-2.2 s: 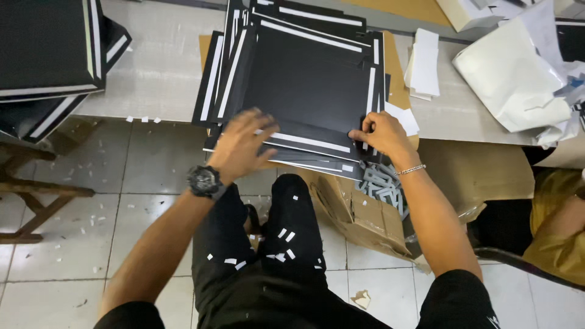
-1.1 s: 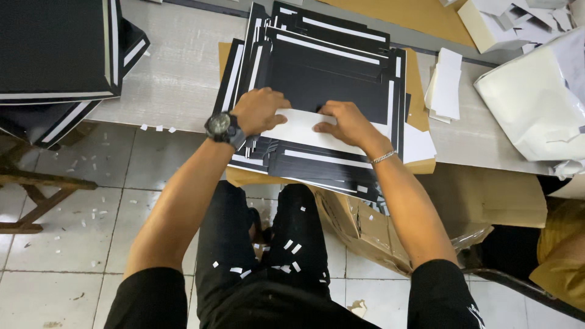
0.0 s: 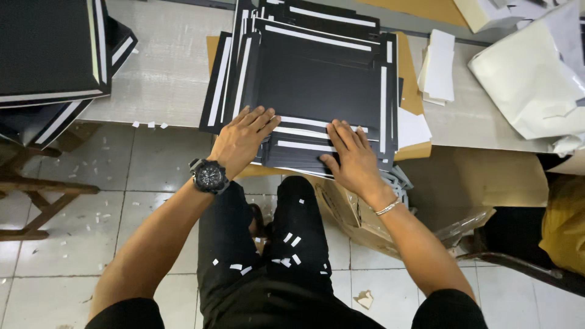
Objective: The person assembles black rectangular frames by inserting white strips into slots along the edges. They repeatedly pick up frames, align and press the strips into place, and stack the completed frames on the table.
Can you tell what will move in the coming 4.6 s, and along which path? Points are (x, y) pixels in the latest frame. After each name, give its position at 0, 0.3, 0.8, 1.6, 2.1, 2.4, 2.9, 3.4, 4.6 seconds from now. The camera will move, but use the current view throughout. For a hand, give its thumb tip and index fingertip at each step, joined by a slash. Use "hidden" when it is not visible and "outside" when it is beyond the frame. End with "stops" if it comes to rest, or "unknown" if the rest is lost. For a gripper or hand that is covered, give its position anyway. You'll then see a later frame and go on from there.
black cardboard frame blank with white tape strips: (315, 80) (316, 81) (321, 82) (321, 90) (321, 95) (327, 119) (324, 110) (326, 107) (326, 88)
left hand: (260, 132)/(280, 118) (264, 132)/(281, 118) (261, 134)/(279, 119) (255, 126)/(241, 119) (250, 118)/(247, 113) (279, 125)/(249, 128) (275, 101)/(261, 90) (281, 159)/(289, 150) (297, 125)/(298, 101)
right hand: (321, 153)/(328, 126) (272, 146)/(288, 110) (350, 143)/(360, 121) (376, 146)/(379, 146) (378, 155)/(376, 155) (305, 204)/(309, 199) (335, 206)/(356, 167) (328, 168)/(323, 160) (324, 164)/(331, 133)

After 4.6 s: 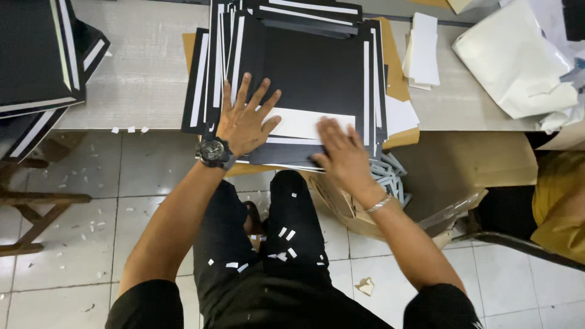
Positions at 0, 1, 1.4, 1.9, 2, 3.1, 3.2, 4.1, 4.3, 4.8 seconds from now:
left hand: (280, 118)/(279, 93) (275, 131)/(281, 122) (275, 125)/(286, 114) (274, 132)/(283, 132) (273, 134)/(282, 133) (282, 158)/(281, 127) (275, 151)/(281, 126) (277, 124)/(273, 119) (277, 107)/(279, 101) (276, 108)/(278, 100)
right hand: (310, 156)/(315, 124) (299, 132)/(303, 126) (316, 132)/(315, 113) (316, 131)/(321, 135) (318, 131)/(323, 137) (337, 150)/(334, 126) (344, 149)/(345, 124) (306, 124)/(308, 118) (302, 114)/(307, 105) (300, 116)/(309, 106)

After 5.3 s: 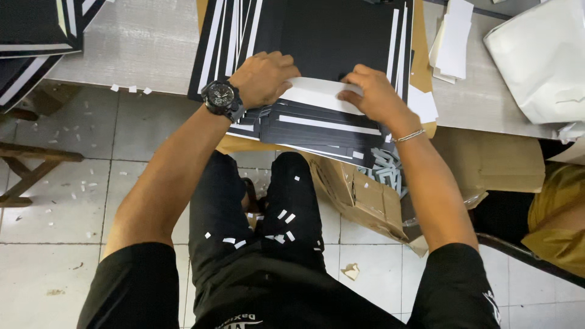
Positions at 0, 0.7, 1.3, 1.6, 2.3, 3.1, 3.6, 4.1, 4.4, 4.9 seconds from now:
black cardboard frame blank with white tape strips: (320, 50) (324, 49) (321, 43) (325, 43) (319, 64) (319, 56) (326, 46) (331, 54) (331, 56) (331, 50)
left hand: (289, 85)/(298, 77) (283, 108)/(297, 93) (332, 118)/(339, 86) (341, 98)/(351, 95) (288, 151)/(293, 112) (280, 102)/(272, 95) (284, 92)/(293, 69) (286, 96)/(294, 72) (291, 98)/(304, 60) (293, 102)/(293, 86)
right hand: (336, 95)/(343, 89) (290, 129)/(307, 89) (375, 125)/(377, 103) (433, 120)/(474, 97) (353, 130)/(344, 108) (354, 120)/(360, 123) (318, 112)/(331, 64) (345, 133)/(353, 102) (343, 114)/(355, 90) (324, 108)/(329, 99)

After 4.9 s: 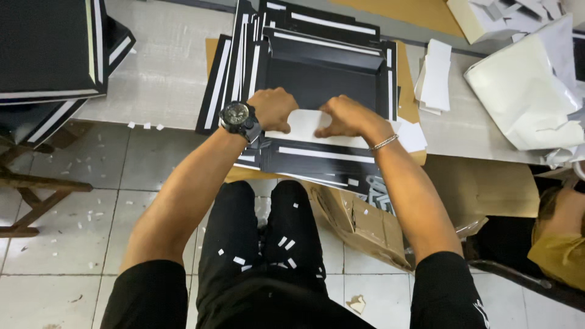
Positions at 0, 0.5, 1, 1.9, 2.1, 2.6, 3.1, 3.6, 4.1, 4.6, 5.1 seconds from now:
black cardboard frame blank with white tape strips: (323, 87) (323, 88) (324, 91) (323, 93) (325, 99) (324, 99) (322, 97) (316, 104) (321, 99) stops
left hand: (290, 132)/(289, 118) (285, 130)/(290, 130) (285, 126)/(288, 127) (287, 138)/(291, 138) (283, 150)/(298, 136) (279, 148)/(294, 134) (275, 149)/(294, 134) (278, 133)/(286, 126) (292, 122)/(299, 108) (291, 123)/(296, 121) (287, 126)/(292, 118)
right hand: (318, 138)/(322, 129) (320, 136)/(320, 130) (343, 136)/(343, 132) (349, 143)/(347, 141) (357, 167)/(349, 143) (294, 164)/(302, 132) (361, 158)/(369, 136) (348, 153)/(354, 132) (320, 125)/(321, 116) (319, 128)/(318, 120) (325, 129)/(328, 118)

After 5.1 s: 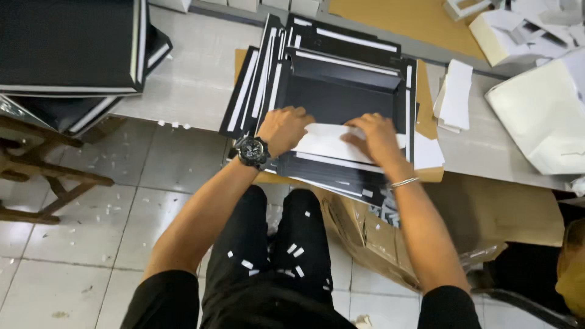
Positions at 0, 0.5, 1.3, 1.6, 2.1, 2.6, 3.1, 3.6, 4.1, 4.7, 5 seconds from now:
black cardboard frame blank with white tape strips: (340, 110) (342, 106) (344, 105) (345, 103) (350, 113) (337, 113) (315, 114) (292, 129) (282, 192) (217, 220) (219, 214)
left hand: (305, 132)/(310, 125) (304, 132)/(308, 131) (295, 149)/(309, 138) (291, 147)/(308, 136) (291, 142)/(277, 130) (273, 139)/(261, 133) (345, 166)/(361, 137) (340, 139)/(350, 125) (321, 159)/(324, 143) (229, 179)/(235, 159) (237, 187)/(243, 169)
right hand: (342, 138)/(345, 127) (356, 141)/(364, 141) (305, 165)/(315, 136) (378, 169)/(390, 149) (403, 166)/(415, 171) (390, 173)/(389, 175) (404, 185)/(402, 170) (389, 165)/(387, 161) (337, 151)/(337, 151) (251, 167)/(251, 167) (253, 166)/(254, 169)

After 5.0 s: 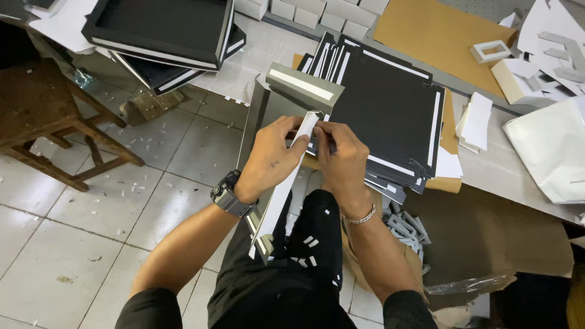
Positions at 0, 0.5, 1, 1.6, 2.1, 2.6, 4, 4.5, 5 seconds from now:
black cardboard frame blank with white tape strips: (283, 160) (289, 163) (235, 171) (240, 196) (249, 192) (246, 182) (266, 173) (288, 187) (274, 193)
left hand: (306, 137)/(310, 126) (302, 142)/(301, 127) (258, 149)/(255, 130) (265, 189)/(277, 171) (278, 195)/(285, 191) (291, 197)/(297, 190) (200, 151)/(209, 134) (281, 173)/(280, 143) (297, 173)/(287, 161)
right hand: (318, 125)/(319, 128) (321, 134)/(320, 138) (317, 142)/(326, 140) (286, 190)/(294, 189) (287, 203)/(300, 200) (304, 207)/(310, 198) (328, 154)/(330, 149) (302, 162)/(307, 151) (309, 164)/(305, 165)

